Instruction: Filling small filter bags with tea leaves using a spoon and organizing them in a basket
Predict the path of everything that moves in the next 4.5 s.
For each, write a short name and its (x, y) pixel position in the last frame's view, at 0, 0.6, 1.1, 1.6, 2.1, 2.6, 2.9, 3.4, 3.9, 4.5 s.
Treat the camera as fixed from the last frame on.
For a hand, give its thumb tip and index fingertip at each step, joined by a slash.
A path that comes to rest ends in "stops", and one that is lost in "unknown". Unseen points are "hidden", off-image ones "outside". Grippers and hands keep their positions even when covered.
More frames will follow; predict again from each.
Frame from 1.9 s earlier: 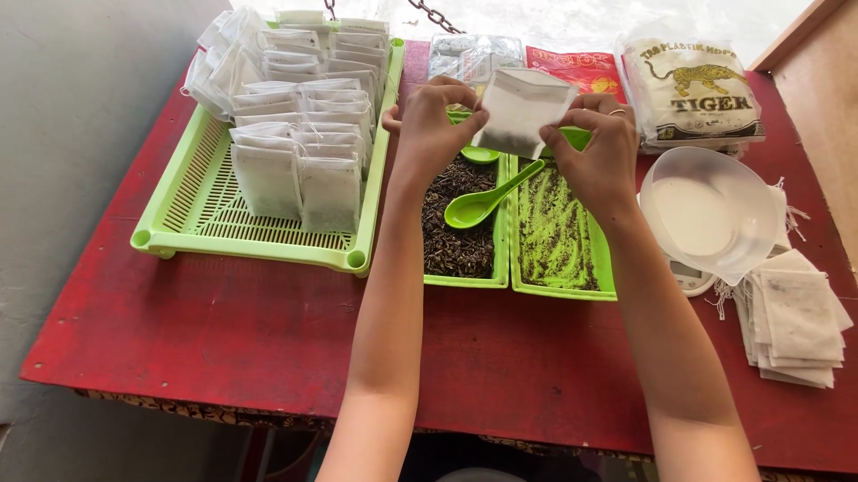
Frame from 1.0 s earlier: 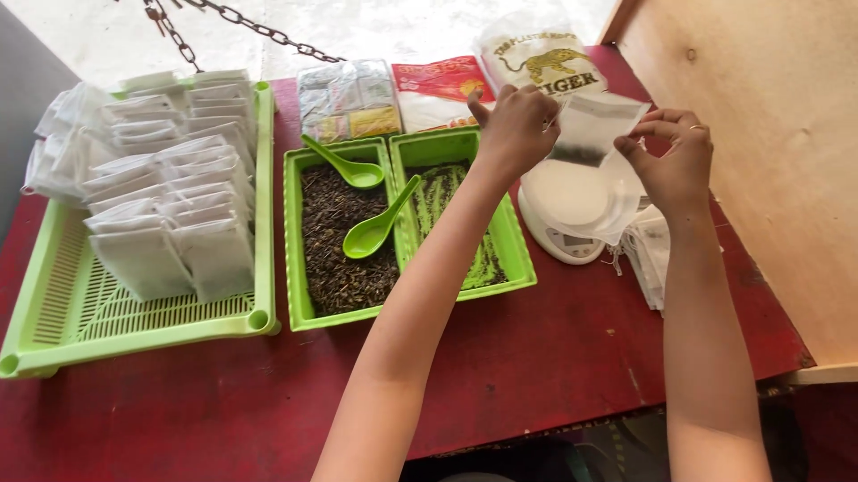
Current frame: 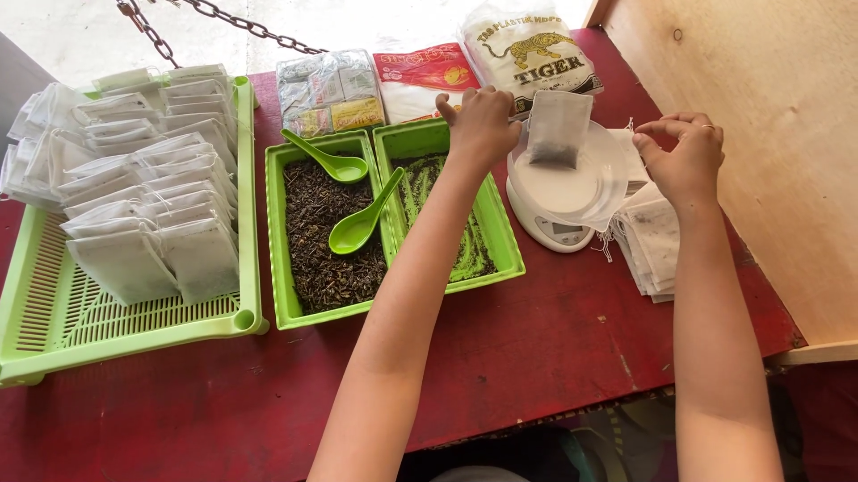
white filter tea bag: (558, 129) (560, 129) (560, 128) (571, 132) (504, 87) (203, 117) (84, 215) (132, 288) stops
left hand: (508, 127)/(513, 125) (510, 121)/(517, 125) (538, 125)/(529, 119) (545, 125)/(539, 126) (466, 82)/(461, 85) (151, 124)/(142, 130) (32, 228)/(16, 235) (85, 299)/(88, 298) (58, 289)/(37, 273) (296, 139)/(292, 136)
right hand: (637, 136)/(640, 132) (631, 134)/(632, 131) (590, 119)/(590, 113) (605, 127)/(612, 122) (540, 72)/(548, 64) (231, 93)/(230, 81) (115, 192)/(121, 187) (160, 275)/(162, 272) (158, 257)/(156, 250) (345, 129)/(346, 124)

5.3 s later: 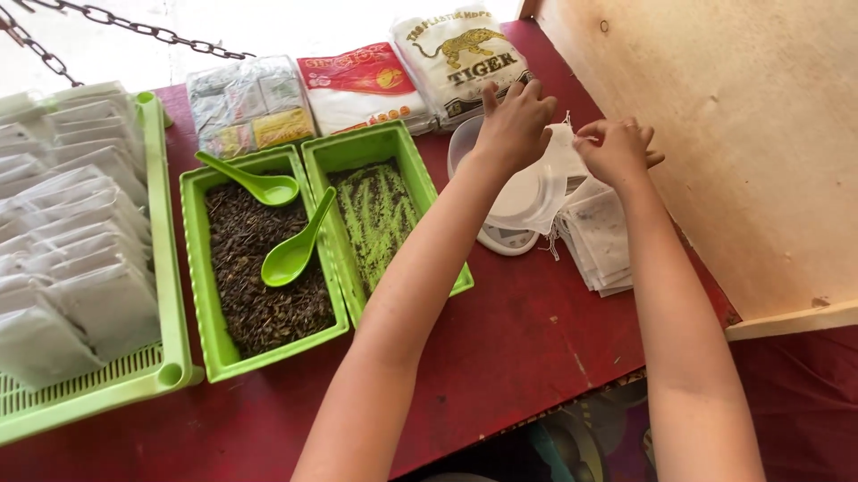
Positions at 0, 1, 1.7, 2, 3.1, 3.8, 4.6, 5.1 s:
white filter tea bag: (563, 147) (571, 114) (334, 112) (254, 162) (259, 214) (273, 225) (256, 215) (259, 218)
left hand: (543, 131)/(541, 126) (553, 131)/(538, 117) (289, 106)/(293, 111) (204, 148)/(209, 148) (216, 196)/(223, 203) (262, 202)/(247, 201) (234, 200)/(232, 204) (244, 200)/(232, 200)
right hand: (575, 141)/(576, 140) (593, 103)/(602, 97) (355, 97)/(368, 91) (275, 139)/(288, 114) (282, 197)/(253, 131) (246, 207)/(275, 200) (258, 199)/(266, 184) (258, 201)/(260, 186)

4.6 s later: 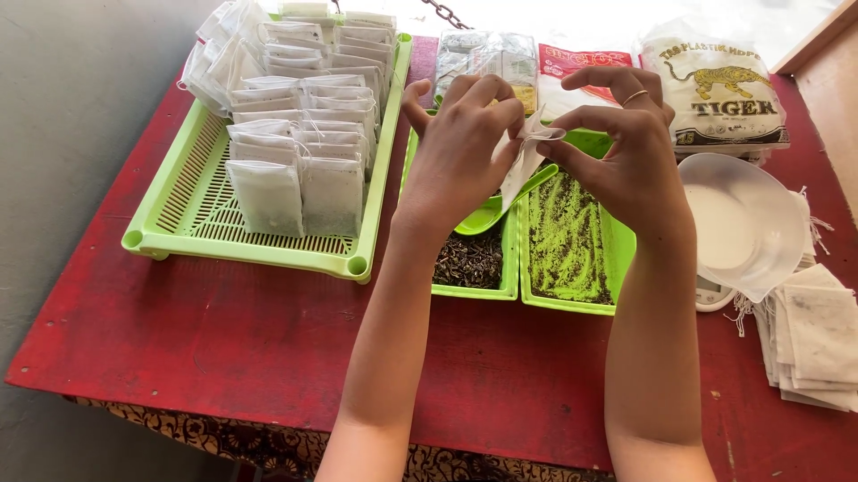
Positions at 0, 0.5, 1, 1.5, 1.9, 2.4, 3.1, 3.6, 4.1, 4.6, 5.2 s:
white filter tea bag: (524, 161) (529, 164) (519, 162) (521, 154) (531, 144) (522, 142) (480, 137) (476, 137) (476, 138) (469, 148) (454, 170)
green plastic spoon: (491, 212) (491, 212) (491, 212) (491, 212) (491, 212) (491, 212) (491, 208) (484, 198) (481, 208) (500, 201) (543, 142)
left hand: (512, 140)/(513, 143) (526, 142)/(516, 139) (513, 145)/(508, 143) (528, 183)/(509, 127) (531, 192)/(521, 142) (535, 211)/(505, 96) (456, 172)/(454, 163) (452, 170)/(451, 157) (448, 168)/(452, 156) (441, 173)/(445, 162) (419, 196)/(425, 187)
right hand: (536, 147)/(549, 136) (538, 148)/(548, 135) (543, 148)/(544, 139) (558, 131)/(563, 127) (562, 132)/(568, 122) (561, 122)/(568, 113) (529, 178)/(553, 168) (512, 179)/(509, 167) (496, 198)/(499, 189) (531, 163)/(533, 171) (617, 103)/(616, 110)

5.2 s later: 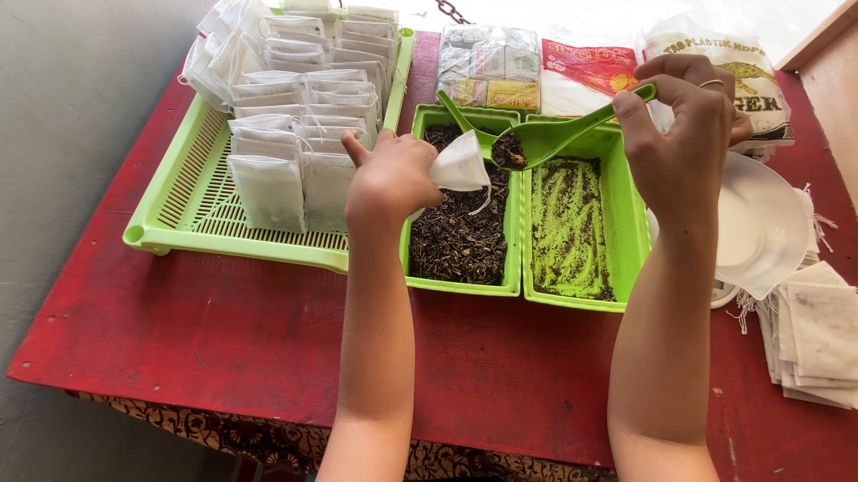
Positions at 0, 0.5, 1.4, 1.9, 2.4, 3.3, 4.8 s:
white filter tea bag: (457, 166) (456, 181) (462, 159) (447, 144) (489, 137) (517, 110) (526, 77)
green plastic spoon: (547, 138) (535, 130) (520, 99) (498, 184) (495, 209) stops
left hand: (421, 191)/(428, 183) (460, 193)/(442, 192) (481, 168)/(464, 168) (457, 164)/(430, 148) (505, 151)/(482, 145) (499, 130)/(481, 134) (512, 141)/(513, 128)
right hand: (622, 98)/(622, 105) (611, 99)/(618, 118) (596, 100)/(581, 95) (536, 150)/(541, 152) (506, 158)/(517, 130) (537, 129)/(546, 99) (539, 132)/(541, 104)

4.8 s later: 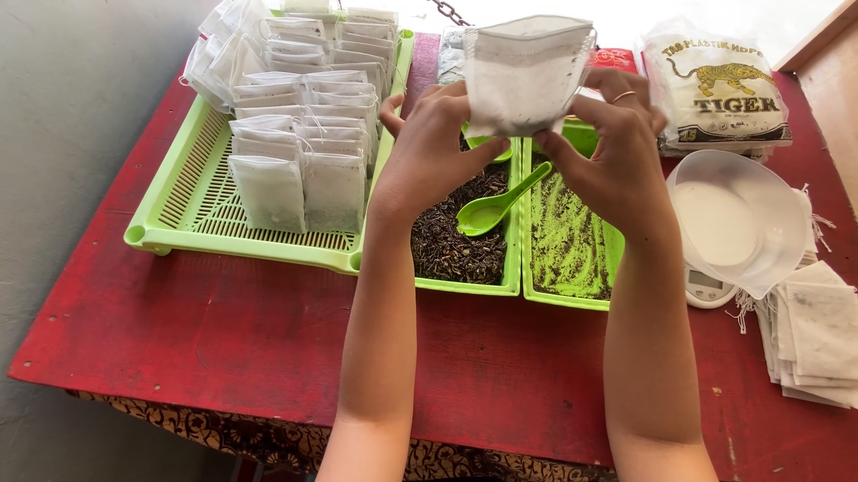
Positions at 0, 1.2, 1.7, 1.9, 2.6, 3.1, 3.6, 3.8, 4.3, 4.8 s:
white filter tea bag: (524, 78) (527, 93) (527, 94) (531, 97) (519, 142) (525, 159) (527, 162) (533, 157) (512, 153) (511, 156)
left hand: (510, 142)/(511, 128) (506, 164)/(504, 128) (517, 150)/(509, 154) (534, 175)/(503, 167) (509, 139)/(512, 145) (524, 146)/(513, 137) (526, 148)/(523, 119) (531, 150)/(500, 129) (509, 130)/(502, 121) (508, 125)/(499, 126)
right hand: (537, 133)/(538, 104) (539, 142)/(548, 141) (536, 138)/(548, 141) (537, 138)/(554, 141) (544, 138)/(548, 124) (536, 134)/(546, 129) (533, 135)/(542, 136) (536, 129)/(557, 133) (542, 135)/(530, 118) (534, 137)/(553, 133)

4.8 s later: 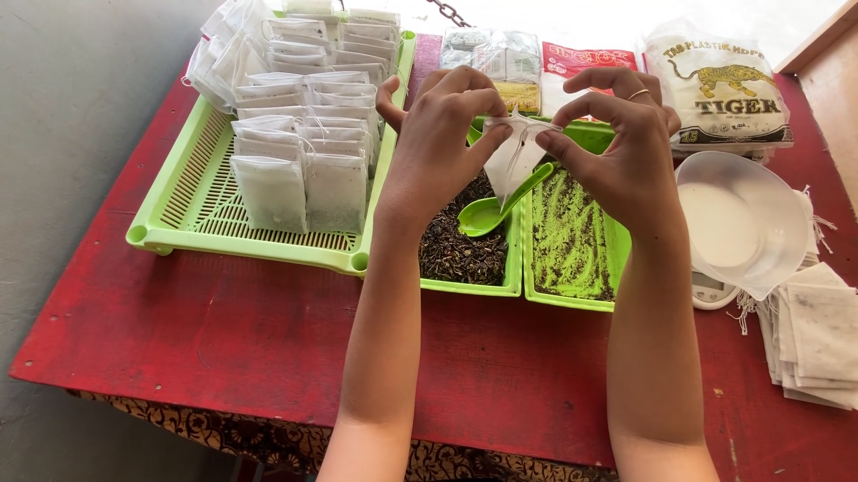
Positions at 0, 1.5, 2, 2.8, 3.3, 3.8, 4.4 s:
white filter tea bag: (513, 157) (516, 139) (482, 130) (493, 130) stops
green plastic spoon: (496, 209) (496, 209) (496, 208) (479, 200) (484, 191) (489, 215) (486, 213)
left hand: (510, 126)/(501, 127) (505, 182)/(497, 159) (445, 163)/(447, 154) (452, 160)/(457, 152) stops
right hand: (536, 138)/(555, 134) (551, 125)/(559, 118) (528, 156)/(547, 163) (492, 173)/(503, 165) (498, 180)/(520, 172) (511, 187)/(518, 191) (504, 177)/(518, 180)

